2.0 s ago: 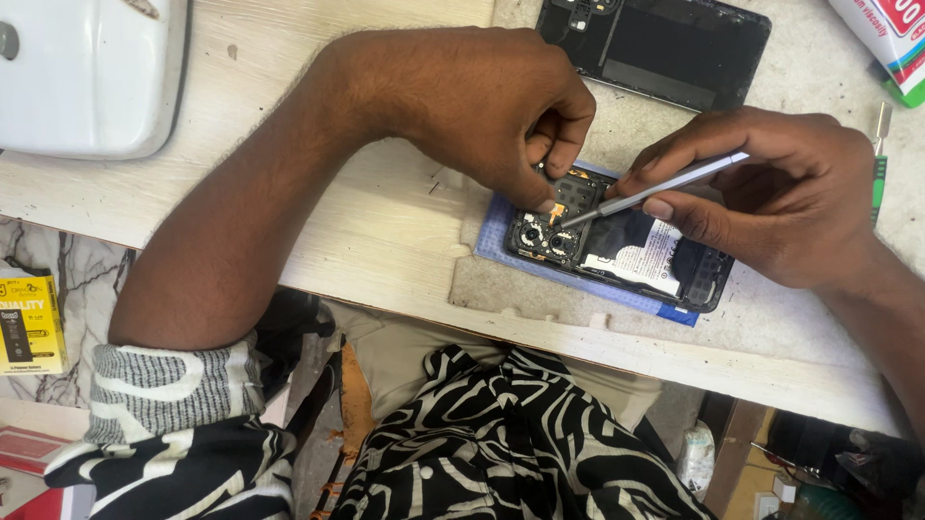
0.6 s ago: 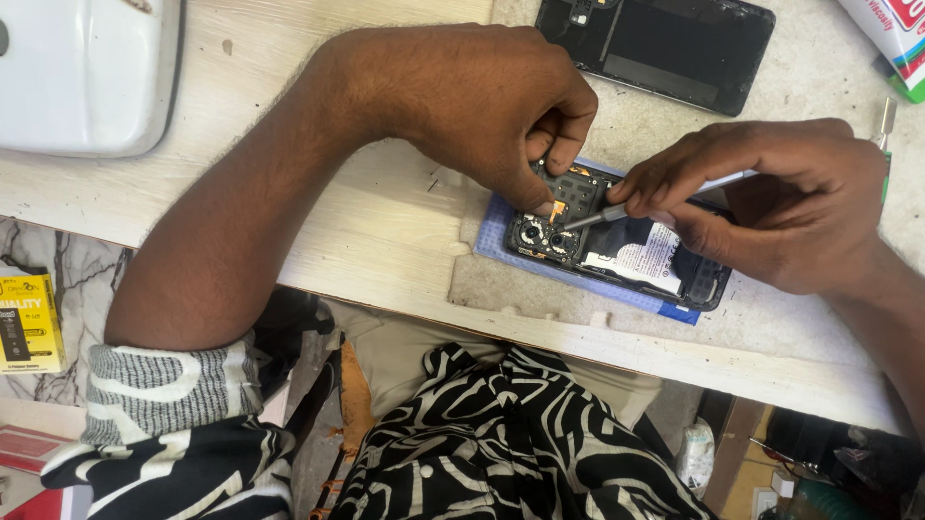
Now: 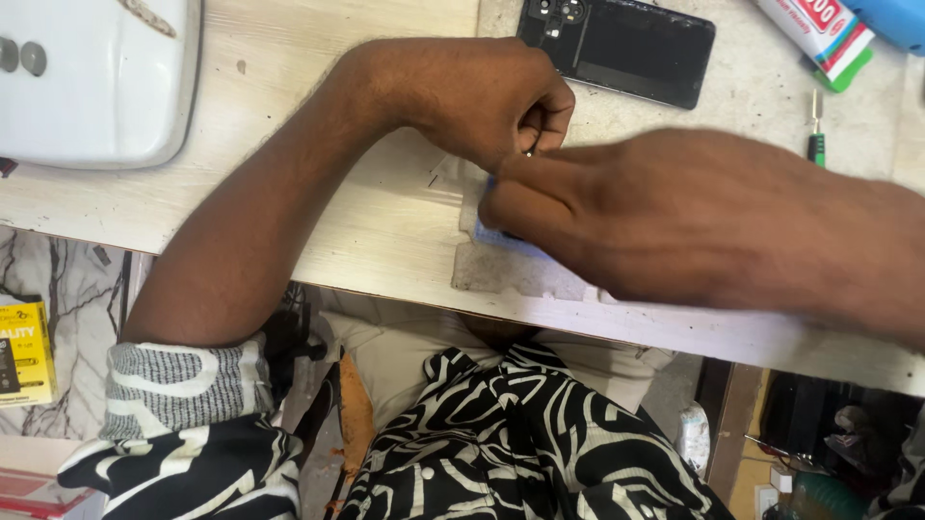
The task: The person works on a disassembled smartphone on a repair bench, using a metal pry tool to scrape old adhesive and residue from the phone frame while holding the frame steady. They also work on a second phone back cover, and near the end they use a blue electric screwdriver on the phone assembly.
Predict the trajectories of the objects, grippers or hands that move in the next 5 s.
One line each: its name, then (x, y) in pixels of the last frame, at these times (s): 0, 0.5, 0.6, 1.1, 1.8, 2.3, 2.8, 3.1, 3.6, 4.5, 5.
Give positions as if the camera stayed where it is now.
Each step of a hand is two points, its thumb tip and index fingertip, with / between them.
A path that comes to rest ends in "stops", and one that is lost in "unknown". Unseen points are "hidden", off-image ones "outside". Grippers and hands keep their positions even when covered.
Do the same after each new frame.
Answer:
slim silver precision screwdriver: (599, 192) (566, 189) (560, 195) (624, 153) (719, 27) (667, 98) (655, 108) (660, 104) (607, 47) (668, 129) (658, 147)
left hand: (511, 179)/(518, 152) (532, 189)/(535, 149) (531, 189)/(532, 148) (553, 122)/(550, 99) (538, 56)/(522, 51) (506, 98)/(508, 76) (499, 82)/(494, 70) (494, 84)/(484, 74) (494, 44)/(496, 34) (543, 141)/(545, 123) (549, 197)/(545, 157)
right hand: (581, 236)/(564, 209) (578, 239)/(549, 157) (573, 228)/(543, 166) (610, 175)/(582, 120) (703, 46)/outside (657, 99)/(662, 54) (640, 111)/(640, 70) (649, 100)/(651, 59) (615, 58)/(608, 17) (676, 108)/(675, 46) (668, 133)/(668, 76)

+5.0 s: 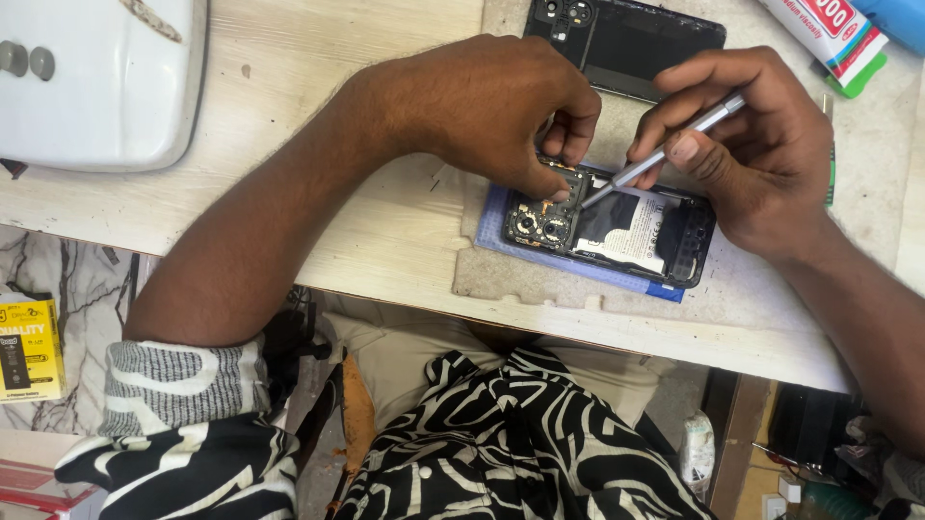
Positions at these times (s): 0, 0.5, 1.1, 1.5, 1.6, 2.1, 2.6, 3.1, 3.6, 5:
slim silver precision screwdriver: (665, 152) (659, 155) (660, 159) (657, 163) (656, 164) (661, 168) (614, 210) (626, 190) (639, 167) (658, 180)
left hand: (554, 201)/(551, 160) (550, 204)/(550, 160) (555, 211)/(550, 159) (550, 216)/(552, 160) (552, 218)/(553, 160) (555, 222)/(552, 161) (556, 212)/(550, 157) (558, 183)/(568, 139) (565, 169)/(562, 133) (562, 171)/(565, 154)
right hand: (676, 138)/(676, 80) (669, 137)/(670, 79) (670, 139)/(672, 90) (667, 142)/(674, 98) (665, 145)/(673, 101) (673, 148)/(678, 113) (645, 215)/(620, 175) (604, 229)/(537, 165) (654, 183)/(604, 98) (663, 184)/(654, 154)

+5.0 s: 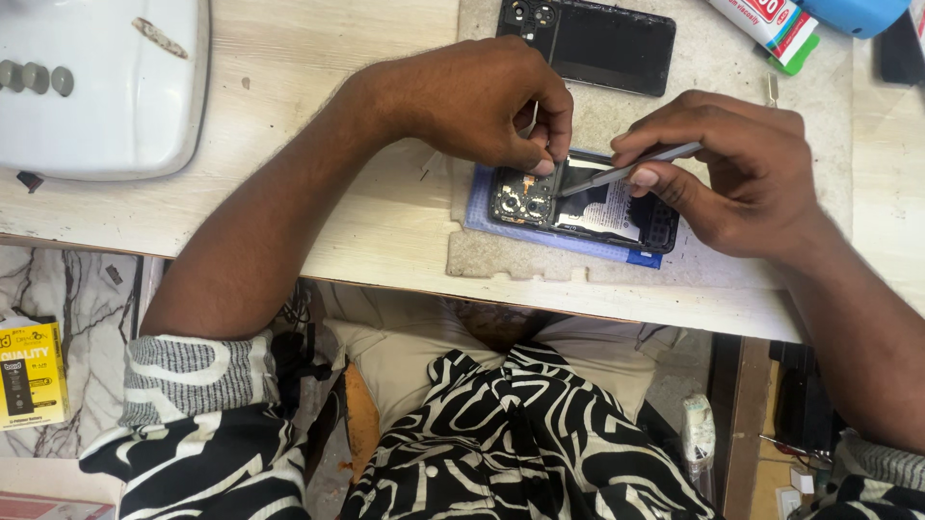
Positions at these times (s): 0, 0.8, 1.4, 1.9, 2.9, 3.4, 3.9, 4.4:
slim silver precision screwdriver: (633, 168) (602, 164) (599, 165) (597, 168) (581, 169) (569, 169) (733, 109) (697, 136)
left hand: (544, 169)/(546, 154) (543, 174)/(552, 154) (545, 174)/(552, 155) (545, 176)/(550, 155) (561, 165)/(561, 146) (553, 144)/(560, 123) (553, 21)/outside (517, 76)/outside
right hand: (638, 172)/(627, 144) (629, 162)/(618, 138) (627, 163)/(616, 137) (619, 172)/(610, 151) (543, 234)/(523, 143) (621, 182)/(563, 106) (740, 95)/(726, 70) (694, 140)/(697, 96)

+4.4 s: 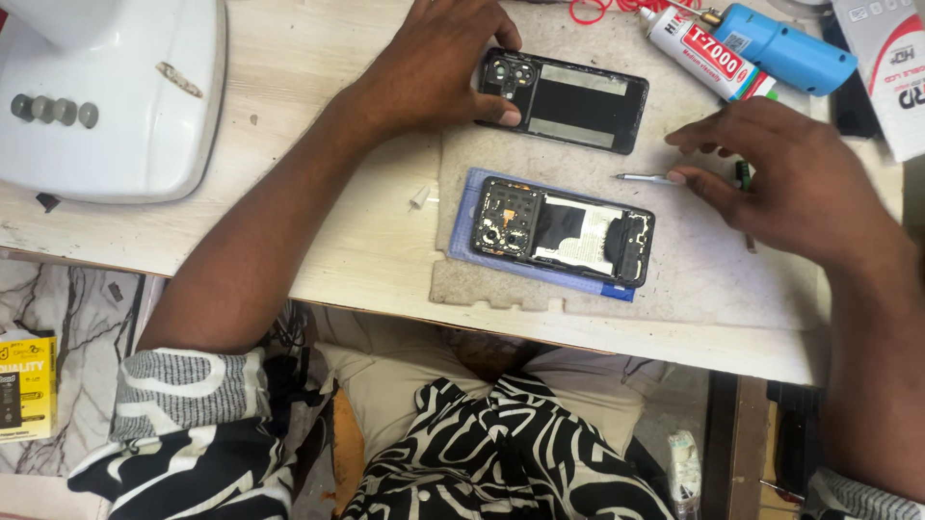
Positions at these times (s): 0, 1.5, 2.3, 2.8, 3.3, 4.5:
slim silver precision screwdriver: (662, 179) hidden (742, 264) stops
black phone back cover: (562, 101) (609, 95) (570, 19) (596, 118) (607, 193) (599, 202)
blue electric rotary tool: (783, 51) (783, 51) (786, 51) outside (684, 411) (601, 390)
left hand: (511, 118)/(505, 45) (569, 86)/(577, 62) outside (521, 86)/(557, 20) (534, 149)/(568, 110) (524, 170)/(557, 129)
right hand: (676, 181)/(678, 141) (692, 133)/(647, 166) (690, 41)/outside (837, 54)/outside (675, 325)/(649, 284) (593, 321)/(589, 305)

